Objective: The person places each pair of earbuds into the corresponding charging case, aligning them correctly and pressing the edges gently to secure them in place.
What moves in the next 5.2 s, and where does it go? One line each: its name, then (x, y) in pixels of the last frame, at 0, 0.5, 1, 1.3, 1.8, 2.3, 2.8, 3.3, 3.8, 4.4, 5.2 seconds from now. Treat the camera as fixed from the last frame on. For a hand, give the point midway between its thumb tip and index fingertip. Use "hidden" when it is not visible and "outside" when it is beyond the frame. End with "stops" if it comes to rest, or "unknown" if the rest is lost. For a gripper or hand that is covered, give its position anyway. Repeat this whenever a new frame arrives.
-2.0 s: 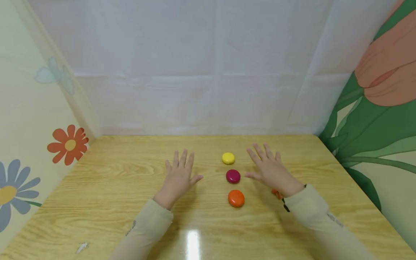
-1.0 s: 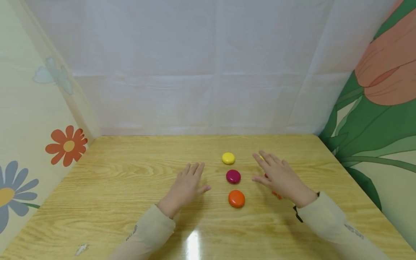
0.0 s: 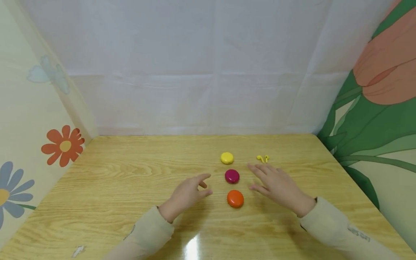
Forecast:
orange earbud charging case: (235, 199) (235, 199) (235, 199) (235, 199) (235, 199) (235, 199) (235, 199) (236, 199) (235, 199) (234, 191) (229, 178)
left hand: (215, 186) (222, 194) (226, 195) (227, 195) (231, 200) (231, 200) (231, 200) (233, 203) (234, 202) (233, 198) (232, 182)
right hand: (253, 177) (252, 181) (250, 189) (248, 191) (246, 195) (245, 198) (242, 199) (242, 201) (241, 203) (240, 196) (236, 181)

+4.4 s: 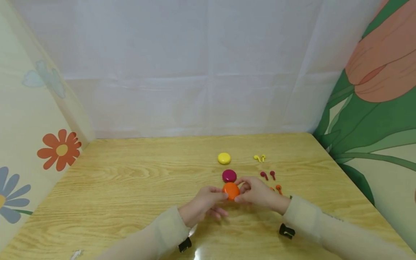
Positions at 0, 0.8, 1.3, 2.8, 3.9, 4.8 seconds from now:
orange earbud charging case: (231, 191) (226, 177) (226, 174) (224, 164) (225, 167) (226, 168)
left hand: (231, 197) (229, 182) (229, 178) (226, 168) (228, 169) (228, 174)
right hand: (237, 195) (233, 180) (233, 176) (232, 163) stops

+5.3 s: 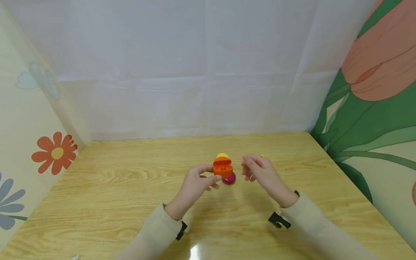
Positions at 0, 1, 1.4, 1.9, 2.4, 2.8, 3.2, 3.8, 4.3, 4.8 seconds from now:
right hand: (246, 163) (269, 168) (274, 170) (282, 175) (286, 182) (288, 186) (287, 192) (286, 195) stops

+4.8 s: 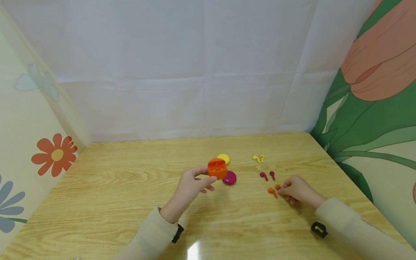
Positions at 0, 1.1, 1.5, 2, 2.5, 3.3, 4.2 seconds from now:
orange earbud: (278, 188) (278, 178) (271, 175) (263, 173) (256, 170) (247, 169) (235, 166)
right hand: (285, 196) (283, 186) (275, 183) (267, 181) (259, 178) (249, 177) (238, 174)

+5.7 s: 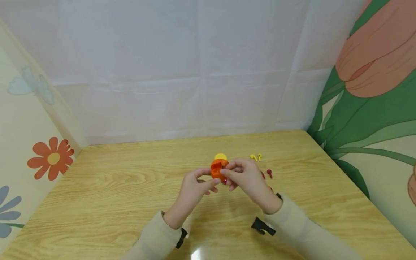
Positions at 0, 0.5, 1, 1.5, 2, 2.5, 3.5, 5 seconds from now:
right hand: (225, 173) (228, 171) (228, 170) (240, 170) (255, 170) (262, 173) (272, 179) (278, 186)

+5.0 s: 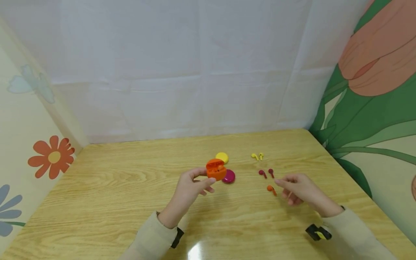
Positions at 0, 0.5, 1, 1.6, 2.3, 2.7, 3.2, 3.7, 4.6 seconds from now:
orange earbud: (271, 189) (271, 189) (271, 189) (270, 188) (270, 188) (268, 183) (257, 175) (248, 171) (240, 168)
right hand: (279, 185) (280, 188) (280, 192) (277, 194) (277, 195) (275, 191) (262, 183) (252, 178) (244, 176)

